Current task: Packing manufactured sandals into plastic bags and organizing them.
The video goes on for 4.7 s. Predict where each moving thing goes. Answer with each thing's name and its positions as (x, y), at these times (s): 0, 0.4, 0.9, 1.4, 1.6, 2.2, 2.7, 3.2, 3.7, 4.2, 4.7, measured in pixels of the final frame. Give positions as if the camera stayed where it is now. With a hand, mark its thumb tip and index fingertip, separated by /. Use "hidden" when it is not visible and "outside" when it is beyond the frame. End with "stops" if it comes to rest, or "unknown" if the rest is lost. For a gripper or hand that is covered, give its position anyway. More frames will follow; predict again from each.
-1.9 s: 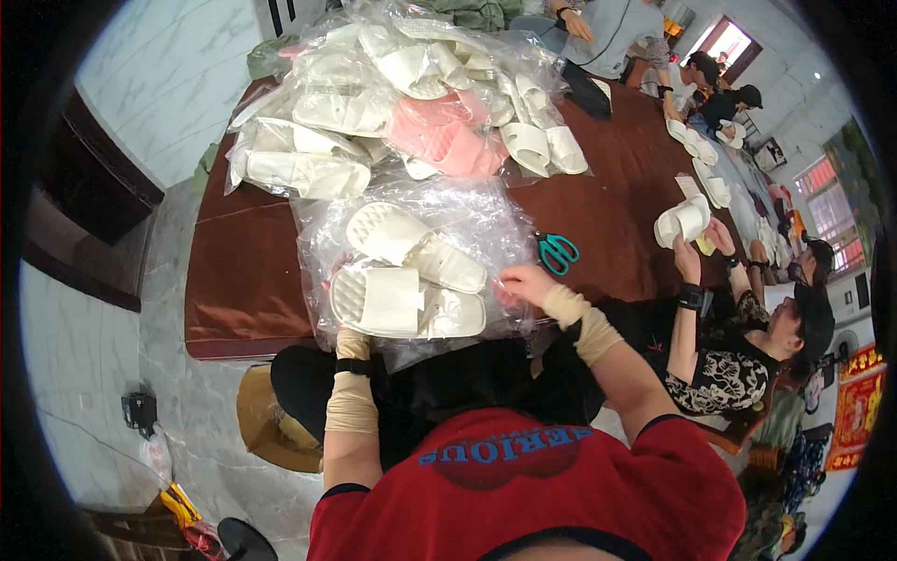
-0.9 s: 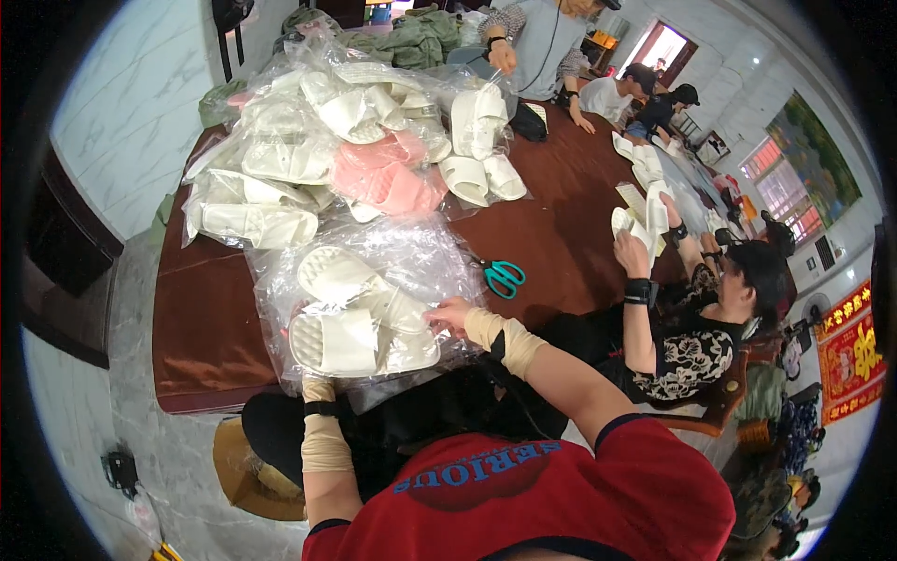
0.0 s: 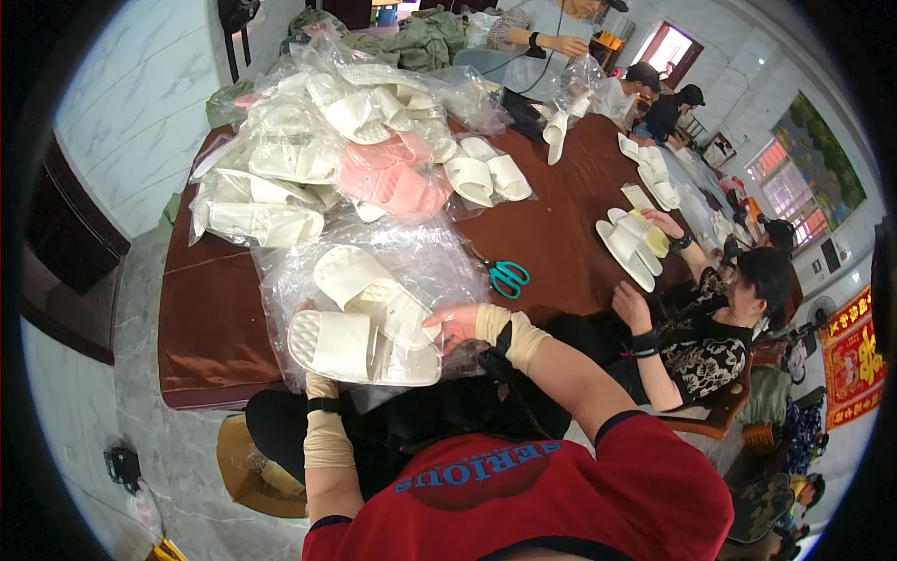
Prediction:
pair of white sandals: (367, 321) (365, 319) (393, 308) (376, 305) (385, 300) (375, 302) (487, 284) (604, 185) (579, 200) stops
clear plastic bag: (367, 316) (367, 314) (385, 303) (372, 307) (377, 309) (366, 309) (380, 299) stops
pair of white sandals: (486, 174) (486, 174) (486, 174) (486, 174) (486, 174) (486, 174) (486, 174) (486, 174) (487, 178) (498, 170) (506, 181)
left hand: (299, 335)/(307, 317) (297, 333)/(307, 313) (299, 322)/(304, 304) (291, 340)/(285, 318) (268, 330)/(264, 310) (300, 310)/(292, 285) unknown
right hand: (424, 322)/(418, 333) (422, 337)/(409, 337) (430, 311)/(419, 286) (423, 299)/(410, 270) (429, 299)/(418, 274) (428, 296)/(417, 272) (541, 267)/(532, 248) (629, 205)/(639, 197) (496, 188)/(500, 180) (487, 188)/(493, 163) (524, 163)/(525, 165)

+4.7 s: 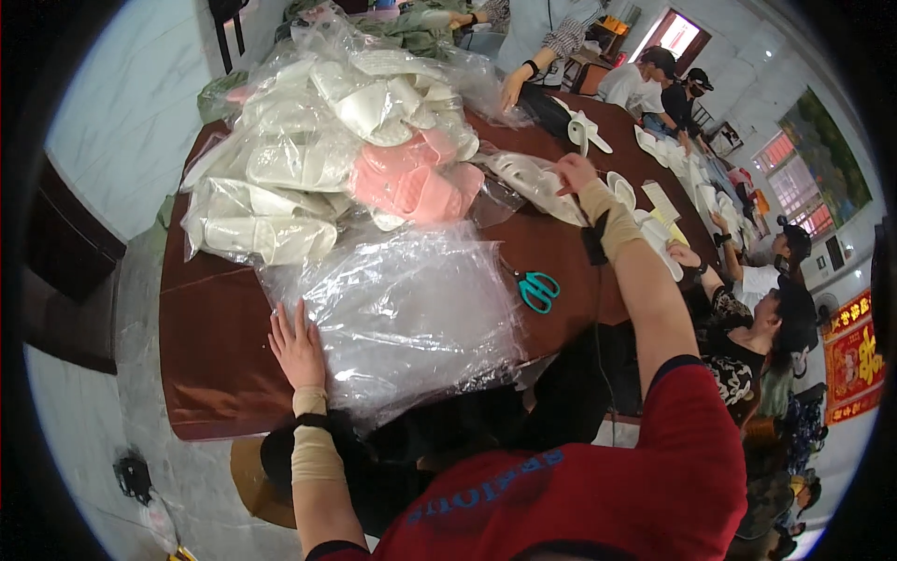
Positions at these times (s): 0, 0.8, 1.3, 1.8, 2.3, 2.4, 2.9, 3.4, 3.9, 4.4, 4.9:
pair of white sandals: (535, 185) (378, 319) (380, 319) (380, 319) (382, 311) (376, 311) (369, 327) (437, 303) (384, 322) (469, 306) (573, 223)
clear plastic bag: (526, 188) (389, 318) (404, 306) (404, 320) (396, 303) (391, 304) (396, 312) (441, 293) (393, 319) stops
right hand: (554, 166)/(555, 167) (434, 253)/(432, 255) (491, 276)/(491, 275) (475, 307)/(468, 303) (449, 321)/(447, 279) (447, 326)/(445, 280) (445, 327)/(439, 292) (509, 312)/(488, 267) (448, 320)/(420, 284) (530, 304)/(512, 271) (611, 267)/(618, 237)

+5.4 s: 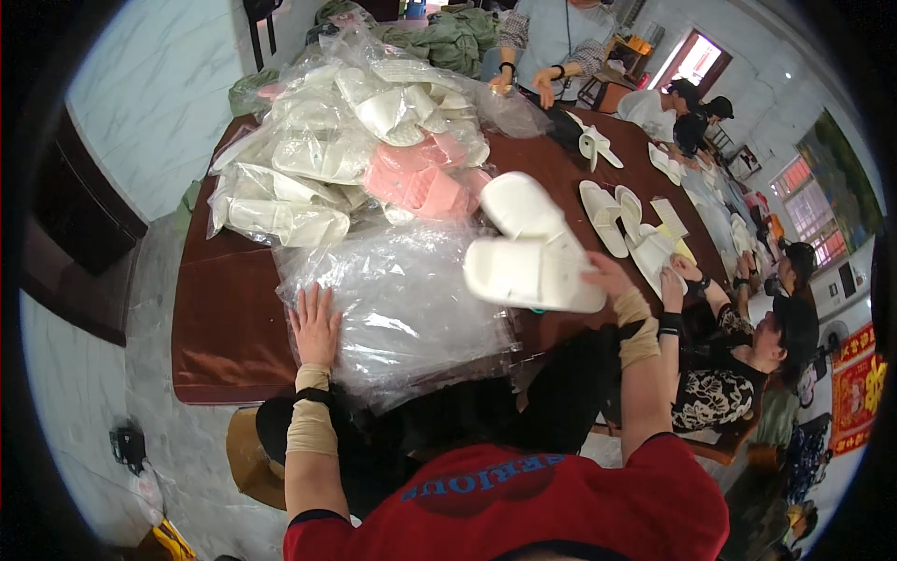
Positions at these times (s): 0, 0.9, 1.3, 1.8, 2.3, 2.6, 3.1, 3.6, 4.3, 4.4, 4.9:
pair of white sandals: (533, 250) (568, 185) stops
pair of pink sandals: (418, 178) (445, 178) (499, 243) (386, 299) (395, 291) (386, 292) (419, 278) (418, 279) (406, 297) (409, 304) (420, 304)
clear plastic bag: (418, 178) (449, 177) (508, 236) (393, 300) (405, 294) (395, 293) (407, 283) (406, 286) (411, 299) (404, 303) (389, 306)
right hand: (581, 276)/(580, 256) (482, 177)/(469, 166) (536, 182)/(537, 183) (458, 191)/(454, 199) (475, 288)/(471, 286) (437, 308)/(437, 295) (465, 292)/(473, 278) (460, 294)/(465, 276) (458, 292)/(447, 276) (453, 294)/(447, 280) (477, 292)/(475, 275)

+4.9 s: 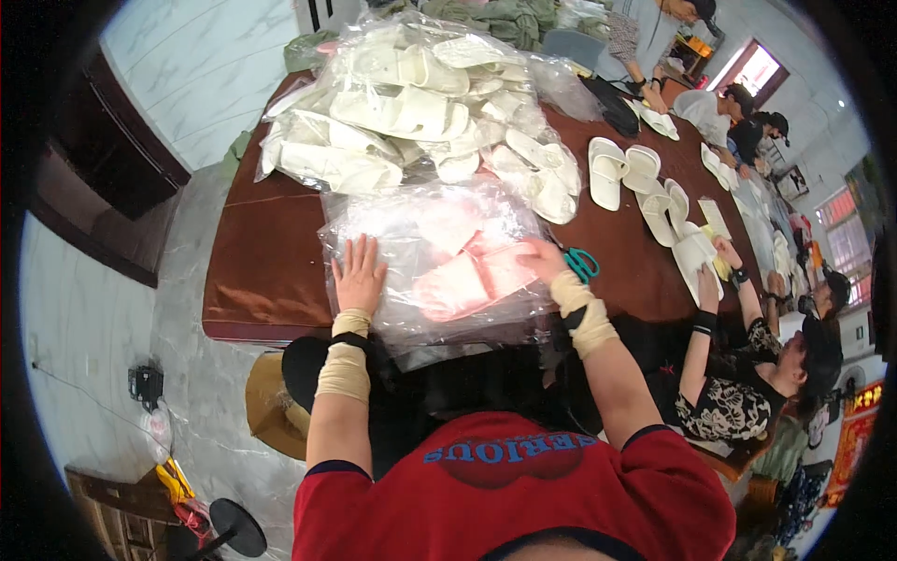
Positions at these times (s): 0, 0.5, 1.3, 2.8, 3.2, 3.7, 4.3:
pair of pink sandals: (469, 261) (650, 204) (647, 217) stops
pair of white sandals: (537, 174) (537, 174) (562, 159) (421, 256) (421, 256) (419, 259) (438, 259)
clear plastic bag: (535, 171) (535, 171) (563, 141) (445, 252) (431, 256) (435, 255) (451, 252)
right hand: (527, 259)/(526, 242) (682, 240)/(690, 233) (599, 114)/(605, 113) (530, 225)/(528, 218) (502, 242)/(492, 240) (469, 249)/(478, 230) (492, 232)/(486, 236)

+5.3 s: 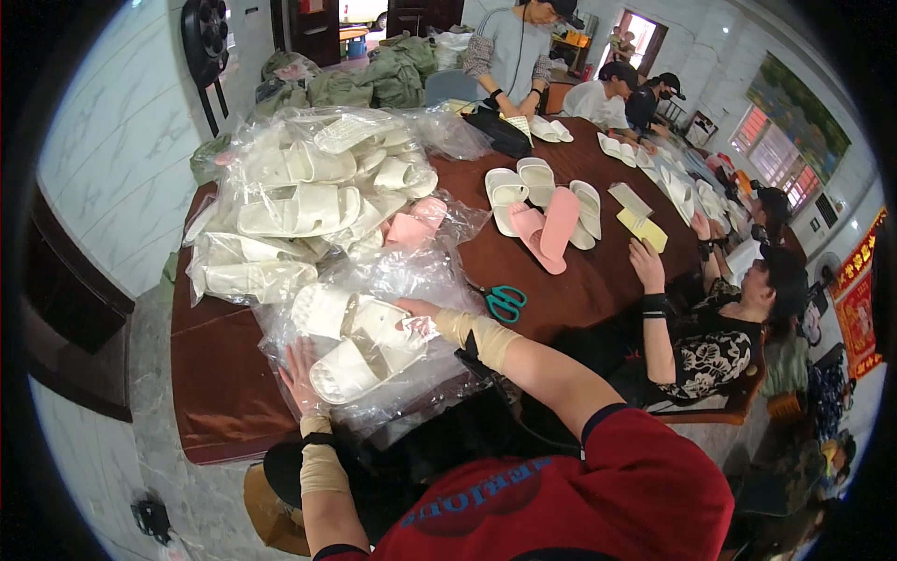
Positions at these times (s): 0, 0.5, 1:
right hand: (392, 317)/(387, 319) (414, 331)/(402, 317) (400, 338)/(390, 315)

